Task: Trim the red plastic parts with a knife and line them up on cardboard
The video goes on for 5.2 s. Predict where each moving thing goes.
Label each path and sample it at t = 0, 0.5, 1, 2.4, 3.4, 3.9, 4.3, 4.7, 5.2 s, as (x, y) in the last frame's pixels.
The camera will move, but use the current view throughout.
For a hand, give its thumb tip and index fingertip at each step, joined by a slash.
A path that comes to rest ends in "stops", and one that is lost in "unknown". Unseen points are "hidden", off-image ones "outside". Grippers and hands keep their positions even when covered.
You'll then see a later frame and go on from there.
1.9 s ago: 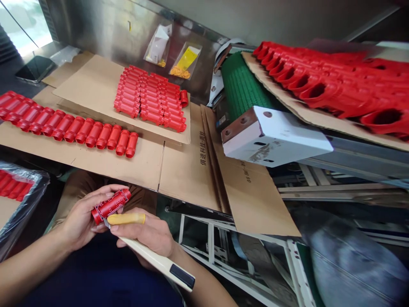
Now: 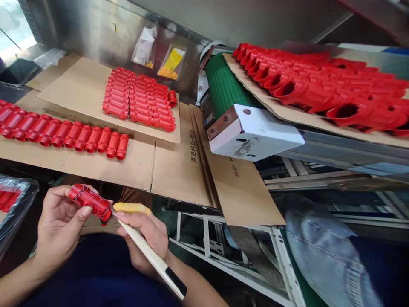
cream-handled utility knife: (150, 253) (143, 261) (147, 250) (151, 205) (147, 245) (126, 205) (133, 224) (144, 252) (143, 246)
red plastic tube part: (91, 202) (95, 202) (95, 202) (100, 221) (88, 204) (110, 196) (98, 194) (86, 206) (87, 209)
left hand: (96, 205)/(77, 194) (97, 200)/(84, 190) (94, 202)/(83, 191) (95, 202)/(112, 196) (100, 202)/(93, 195) (106, 199)/(100, 186) (93, 198)/(89, 187) (94, 206)/(76, 199) (98, 208)/(80, 201)
right hand: (119, 228)/(115, 217) (117, 228)/(109, 220) (141, 263)/(129, 257) (123, 202)/(121, 206) (116, 223)/(111, 211) (116, 202)/(112, 198) unknown

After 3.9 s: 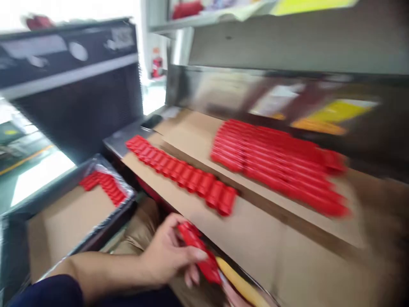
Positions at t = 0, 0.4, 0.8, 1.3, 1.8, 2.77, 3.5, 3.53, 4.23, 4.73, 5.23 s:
cream-handled utility knife: (225, 283) outside outside outside outside outside hidden hidden hidden outside outside
red plastic tube part: (199, 252) (185, 240) (177, 246) (178, 250) (194, 248) (225, 206) (229, 207) (229, 207) (233, 208) stops
red plastic tube part: (227, 161) (227, 161) (227, 161) (227, 161) (227, 161) (227, 161) (227, 161) (227, 161) (218, 152) (194, 254) (187, 256)
left hand: (203, 256)/(187, 231) (189, 244)/(176, 225) (186, 254)/(168, 232) (190, 259)/(172, 236) (207, 246)/(190, 219) (246, 194)/(240, 181) (239, 212)/(238, 222) (240, 214)/(242, 223) (214, 158)/(214, 150) (186, 251)/(181, 245) (187, 246)/(180, 228)

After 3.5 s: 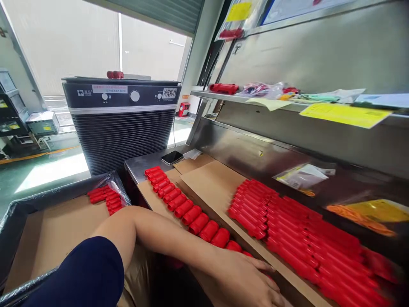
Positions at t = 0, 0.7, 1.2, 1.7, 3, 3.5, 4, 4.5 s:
red plastic tube part: (246, 224) (250, 219) outside outside outside outside outside outside
left hand: outside (242, 223)/(244, 214) outside outside/(194, 294) (199, 306)/(195, 287) outside/(197, 292) outside/(193, 297) outside

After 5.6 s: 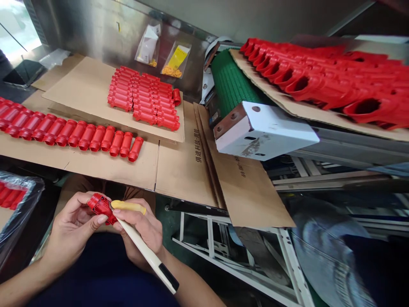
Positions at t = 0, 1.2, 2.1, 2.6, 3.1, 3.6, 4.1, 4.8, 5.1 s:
cream-handled utility knife: (145, 250) (154, 248) (151, 244) (144, 261) (155, 226) (135, 204) (148, 250) (151, 253) (150, 264)
red plastic tube part: (102, 208) (93, 203) (91, 205) (96, 202) (99, 203) (92, 206) (97, 199) (102, 205) (102, 204)
left hand: (108, 211)/(102, 207) (102, 205)/(99, 196) (99, 207)/(96, 197) (100, 200)/(96, 185) (101, 200)/(95, 185) (103, 212)/(89, 193) (98, 198)/(94, 180) (102, 201)/(106, 187) (102, 201)/(105, 188)
right hand: (118, 222)/(113, 215) (121, 223)/(116, 211) (118, 225)/(116, 217) (119, 229)/(109, 221) (121, 215)/(119, 210) (130, 208)/(123, 209) (113, 237)/(107, 224) (112, 245)/(106, 236) (114, 233)/(105, 227)

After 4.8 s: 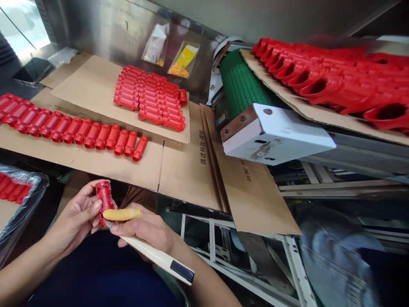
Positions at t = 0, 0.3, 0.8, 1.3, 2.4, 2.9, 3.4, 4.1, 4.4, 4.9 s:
cream-handled utility knife: (153, 254) (152, 265) (152, 241) (150, 241) (162, 227) (161, 219) (162, 237) (148, 253) (157, 207) (214, 230)
red plastic tube part: (105, 203) (105, 202) (109, 212) (110, 212) (110, 219) (109, 216) (110, 216) (107, 211) (109, 216) (144, 165)
left hand: (105, 200)/(109, 185) (106, 200)/(109, 186) (110, 208)/(104, 195) (111, 209)/(105, 196) (111, 212)/(109, 197) (110, 212)/(107, 196) (111, 210)/(106, 195) (111, 211)/(100, 199) (105, 204)/(107, 193) (151, 170)/(147, 157)
right hand: (114, 244)/(109, 235) (116, 232)/(108, 225) (122, 216)/(117, 207) (121, 215)/(117, 207) (128, 211)/(124, 207) (129, 208)/(124, 208) (125, 219)/(121, 210) (121, 219)/(117, 210) (149, 213)/(142, 210) (186, 208)/(181, 201)

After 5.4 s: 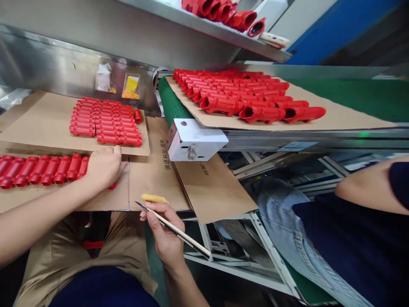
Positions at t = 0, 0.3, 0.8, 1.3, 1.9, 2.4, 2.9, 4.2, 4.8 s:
cream-handled utility knife: (174, 229) (173, 225) (143, 224) (140, 241) (129, 273) (115, 280) (118, 283) hidden (117, 279)
red plastic tube part: (82, 131) (83, 132) (91, 231) (87, 233) (71, 231) (69, 236) (68, 239) (70, 234) (64, 235)
left hand: (118, 156)/(113, 153) (88, 127)/(81, 132) (91, 235)/(95, 229) (75, 235)/(75, 229) (68, 223)/(65, 204) (67, 227)/(68, 215) (66, 229)/(75, 214) (68, 223)/(76, 213) (63, 236)/(50, 230)
right hand: (148, 212)/(145, 208) (148, 211)/(144, 211) (109, 226)/(111, 228) (106, 233)/(108, 243) (88, 258)/(87, 250) (83, 274)/(71, 265) (83, 279)/(73, 272) unknown

